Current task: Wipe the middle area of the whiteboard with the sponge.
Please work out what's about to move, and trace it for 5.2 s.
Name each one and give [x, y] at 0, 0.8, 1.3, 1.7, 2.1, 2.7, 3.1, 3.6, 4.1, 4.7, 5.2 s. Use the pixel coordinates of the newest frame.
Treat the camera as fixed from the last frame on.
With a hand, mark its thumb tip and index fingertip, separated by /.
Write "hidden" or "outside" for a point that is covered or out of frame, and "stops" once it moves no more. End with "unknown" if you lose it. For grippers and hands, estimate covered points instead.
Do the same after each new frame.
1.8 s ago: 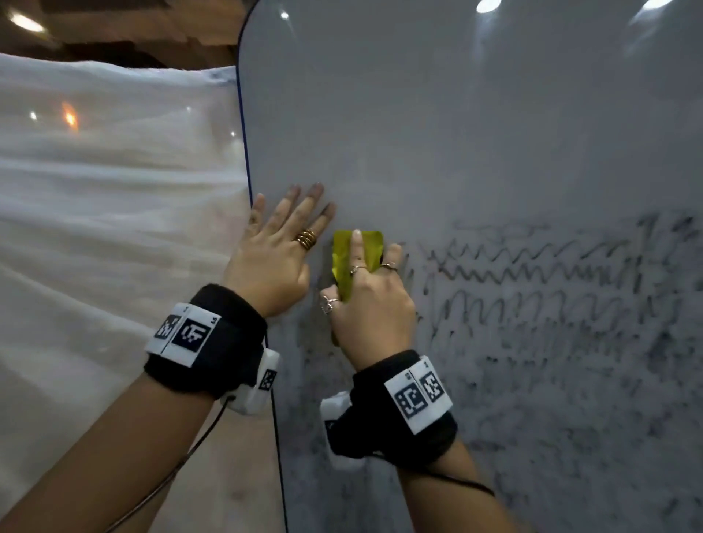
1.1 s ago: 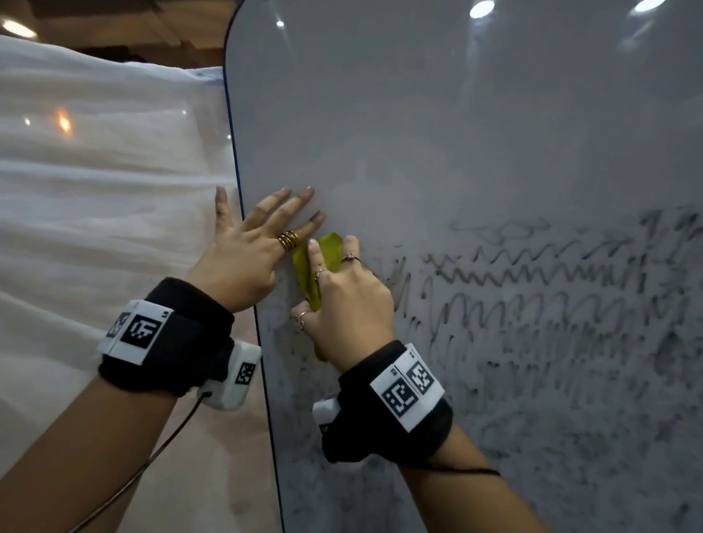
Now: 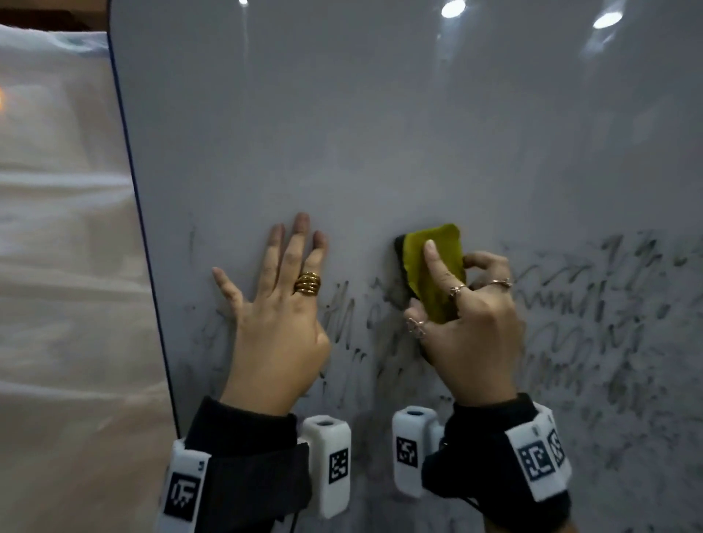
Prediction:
yellow and black sponge: [434, 284] [414, 285] [425, 270] [489, 275] [589, 276] [603, 267] [656, 267] outside outside outside outside
left hand: [306, 312]/[320, 220] [331, 307]/[325, 250] [350, 310]/[325, 234] [436, 321]/[428, 253] [439, 321]/[435, 243] [563, 314]/[538, 250] [560, 312]/[539, 247] [562, 313]/[534, 249] [577, 308]/[538, 246] [660, 297]/[646, 242] [654, 306]/[647, 245]
right hand: [415, 304]/[423, 246] [397, 308]/[417, 260] [414, 295]/[433, 244] [473, 294]/[505, 254] [562, 287]/[600, 253] [594, 292]/[615, 242] [641, 287]/[665, 245] [684, 287]/outside outside outside outside

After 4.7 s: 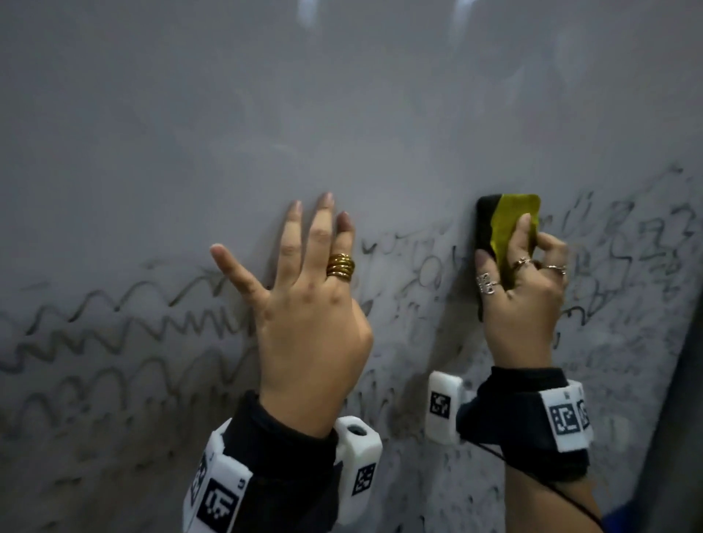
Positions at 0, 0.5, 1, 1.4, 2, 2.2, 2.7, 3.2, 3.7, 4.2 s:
yellow and black sponge: [507, 247] [527, 249] [551, 236] [603, 236] [600, 220] [550, 237] [556, 230] [598, 222] [636, 215] [685, 196]
left hand: [335, 302]/[340, 227] [342, 310]/[343, 231] [407, 308]/[405, 233] [477, 262]/[485, 197] [458, 271]/[482, 195] [463, 271]/[477, 200] [472, 273]/[479, 204] [504, 263]/[485, 206] [583, 223]/[570, 167] [604, 208]/[587, 160]
right hand: [484, 251]/[523, 217] [506, 255]/[540, 222] [529, 246]/[559, 209] [583, 244]/[605, 209] [583, 238]/[601, 198] [542, 261]/[556, 211] [544, 250]/[570, 202] [587, 239]/[606, 200] [621, 238]/[641, 192] [665, 205]/[689, 175]

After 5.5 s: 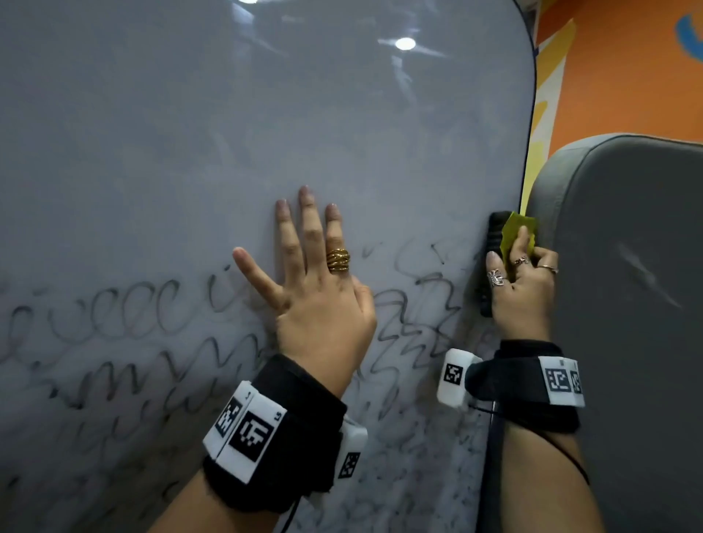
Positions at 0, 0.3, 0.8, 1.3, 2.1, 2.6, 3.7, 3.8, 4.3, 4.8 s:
yellow and black sponge: [509, 255] [479, 288] [477, 292] [421, 298] [340, 309] [317, 321] [145, 353] [184, 342] outside outside
left hand: [347, 280]/[320, 207] [345, 282]/[321, 210] [337, 283]/[322, 213] [298, 295]/[319, 232] [224, 286]/[250, 216] [217, 285]/[245, 206] outside outside outside outside
right hand: [489, 250]/[522, 229] [462, 282]/[493, 253] [469, 272]/[489, 259] [405, 272]/[432, 257] [328, 272]/[324, 295] [288, 280]/[311, 315] [116, 301]/[184, 277] [160, 288]/[194, 301] outside outside

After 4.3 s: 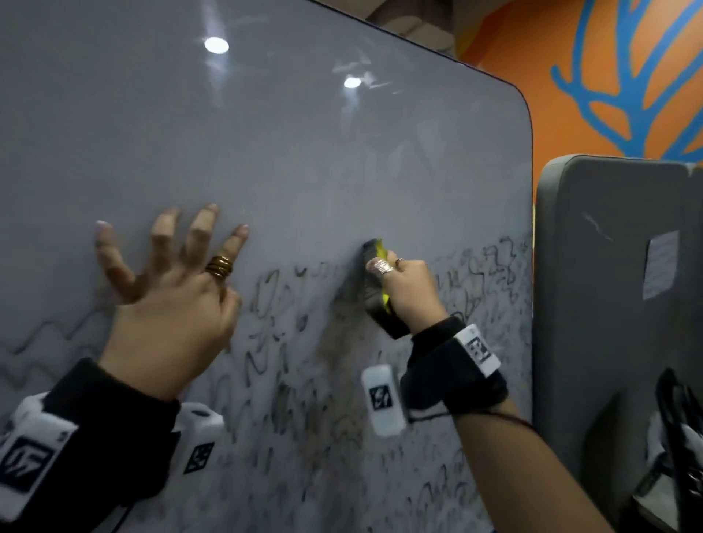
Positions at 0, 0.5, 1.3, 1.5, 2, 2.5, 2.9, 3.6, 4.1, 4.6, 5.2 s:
yellow and black sponge: [382, 288] [322, 303] [326, 304] [215, 354] [127, 366] outside [19, 398] outside hidden hidden outside
left hand: [226, 289]/[231, 240] [226, 294]/[232, 239] [93, 342]/[111, 264] [90, 339]/[107, 263] outside outside unknown
right hand: [368, 256]/[371, 276] [299, 266]/[311, 296] [315, 270]/[330, 292] [192, 320]/[240, 288] [90, 336]/[175, 285] outside outside/[63, 320] outside unknown

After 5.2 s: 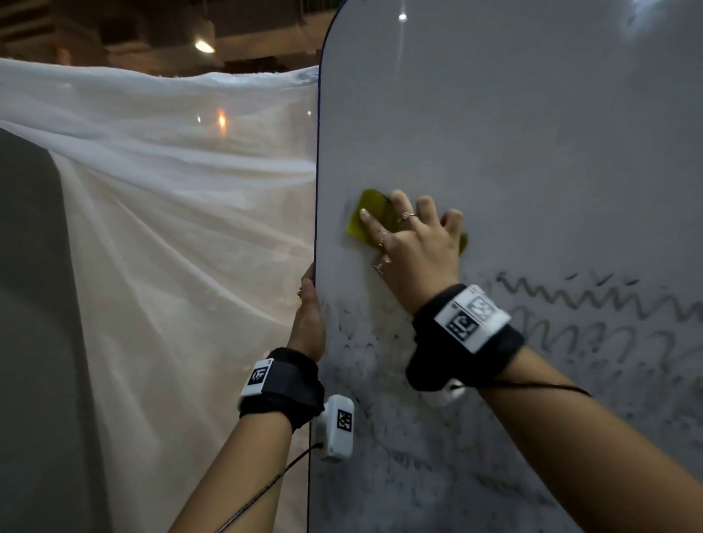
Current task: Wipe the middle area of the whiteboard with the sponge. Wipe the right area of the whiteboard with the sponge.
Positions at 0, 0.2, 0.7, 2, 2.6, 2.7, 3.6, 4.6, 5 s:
yellow and black sponge: [401, 230] [369, 286] [415, 252] [424, 282] [513, 291] [522, 288] [702, 299] outside outside
left hand: [305, 273]/[328, 259] [302, 269]/[333, 262] [306, 276]/[326, 260] [468, 304]/[442, 288] [507, 318]/[520, 306] [528, 308]/[532, 307] outside outside outside
right hand: [385, 267]/[369, 224] [359, 322]/[338, 280] [400, 279]/[388, 230] outside outside outside outside outside outside

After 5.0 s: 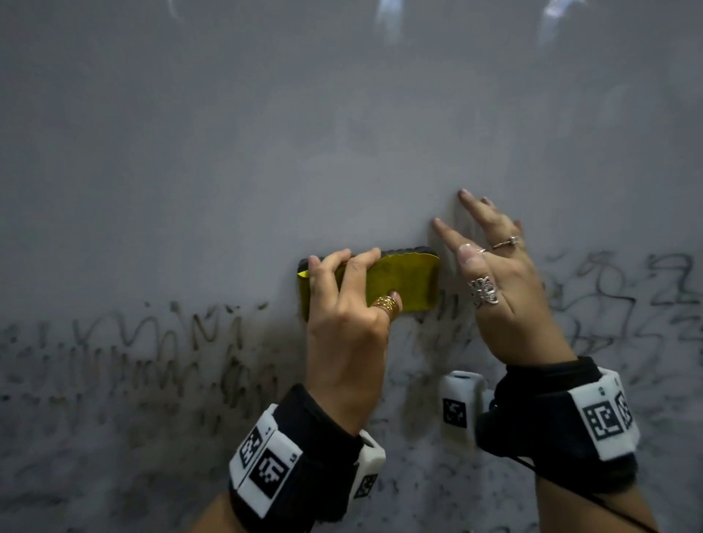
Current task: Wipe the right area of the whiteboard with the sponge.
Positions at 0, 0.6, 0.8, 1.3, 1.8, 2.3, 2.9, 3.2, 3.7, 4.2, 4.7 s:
yellow and black sponge: [369, 284] [375, 290] [371, 289] [422, 284] [523, 264] [625, 251] [676, 255] outside outside outside outside
left hand: [391, 294]/[377, 308] [365, 322]/[365, 279] [362, 272]/[345, 218] [395, 257]/[376, 218] [469, 282]/[436, 231] [541, 284]/[497, 223] [633, 296]/[582, 245] [613, 301]/[566, 246] [637, 300]/[570, 245] [647, 302]/[574, 246] [620, 315]/[578, 250]
right hand: [466, 246]/[440, 213] [411, 305]/[389, 258] [406, 307]/[362, 270] [451, 318]/[401, 273] [564, 292]/[527, 247] [654, 285]/[638, 238] outside/[692, 243] outside outside outside outside

